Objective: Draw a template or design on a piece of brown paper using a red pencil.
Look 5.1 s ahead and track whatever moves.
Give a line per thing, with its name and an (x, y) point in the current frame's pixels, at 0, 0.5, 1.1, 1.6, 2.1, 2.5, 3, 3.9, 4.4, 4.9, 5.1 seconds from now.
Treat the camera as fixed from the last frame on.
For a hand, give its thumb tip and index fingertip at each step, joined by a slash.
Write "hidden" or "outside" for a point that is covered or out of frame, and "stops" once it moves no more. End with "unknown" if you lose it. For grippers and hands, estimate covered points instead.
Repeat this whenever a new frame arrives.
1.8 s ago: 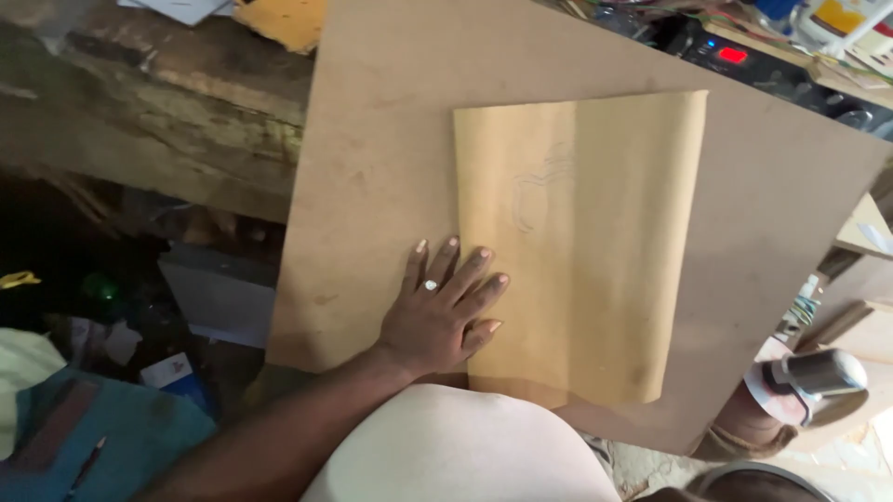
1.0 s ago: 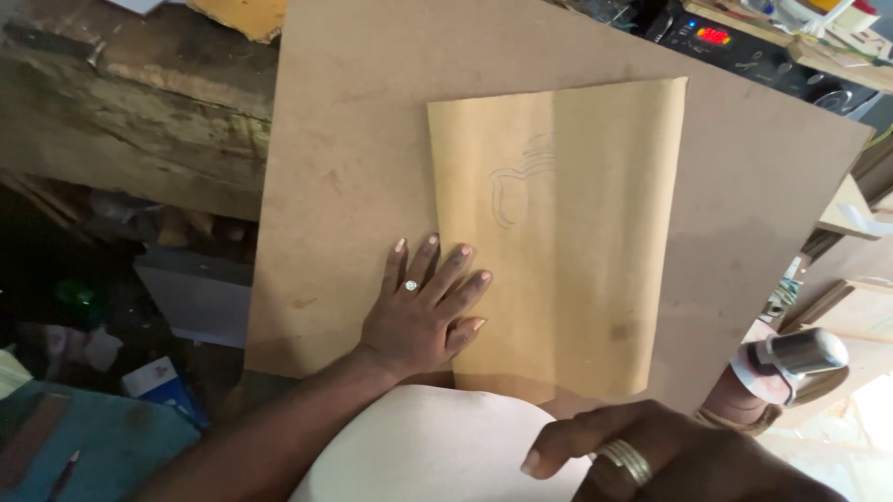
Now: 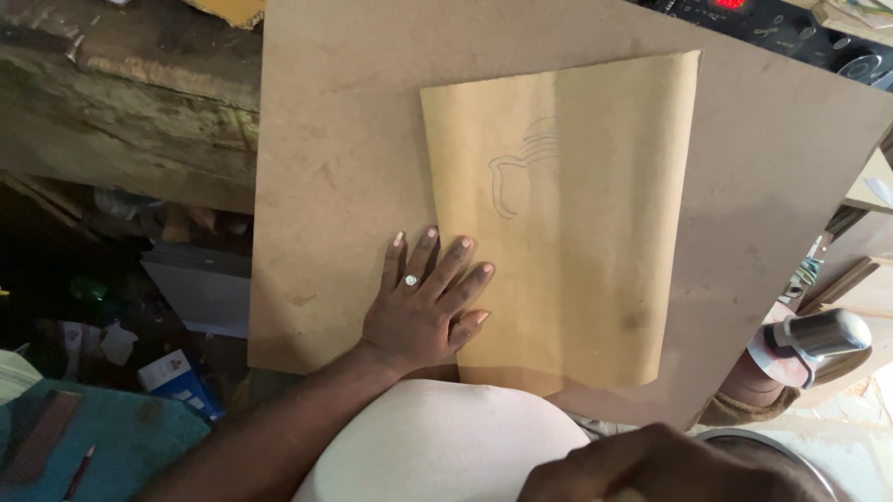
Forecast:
red pencil with black end: hidden (609, 292) (595, 270) (592, 270) (591, 271) (591, 270) (589, 268) stops
right hand: (647, 494)/(612, 488) (578, 261)/(558, 234) (561, 232)/(568, 228) (558, 233)/(564, 227) (557, 231)/(563, 228) stops

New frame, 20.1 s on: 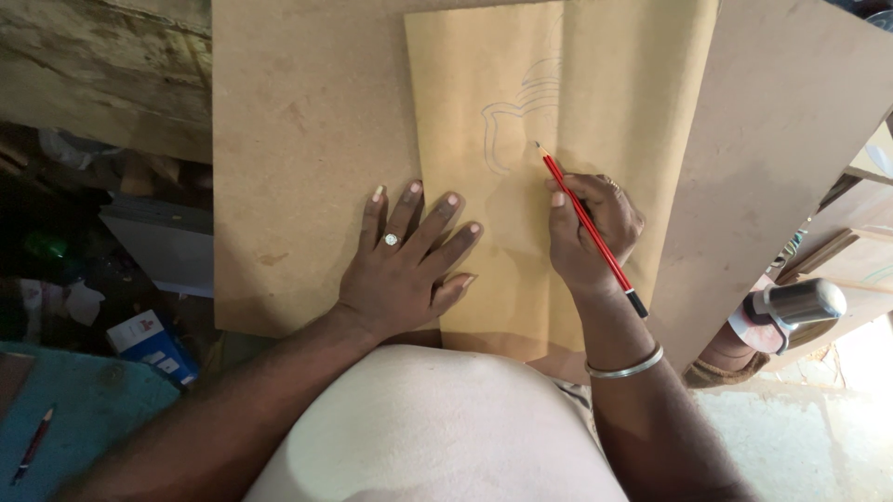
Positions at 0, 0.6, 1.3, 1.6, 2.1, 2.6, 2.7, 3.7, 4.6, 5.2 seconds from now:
red pencil with black end: (592, 229) (591, 233) (591, 236) (591, 237) (588, 239) (525, 305) (524, 309) (521, 314) (525, 322) (528, 330)
left hand: (468, 279)/(474, 223) (467, 280)/(473, 225) (467, 279)/(473, 224) (467, 280)/(472, 225) (467, 280)/(473, 226) (468, 282)/(472, 226) (467, 281)/(471, 227) (465, 289)/(468, 238) (383, 479)/(382, 431) (375, 454)/(376, 437)
right hand: (561, 187)/(567, 180) (559, 190)/(566, 189) (558, 195)/(566, 191) (559, 195)/(566, 191) (557, 197)/(565, 189) (498, 280)/(499, 264) (494, 286)/(497, 269) (493, 291)/(491, 274) (497, 299)/(498, 279) (498, 307)/(500, 282)

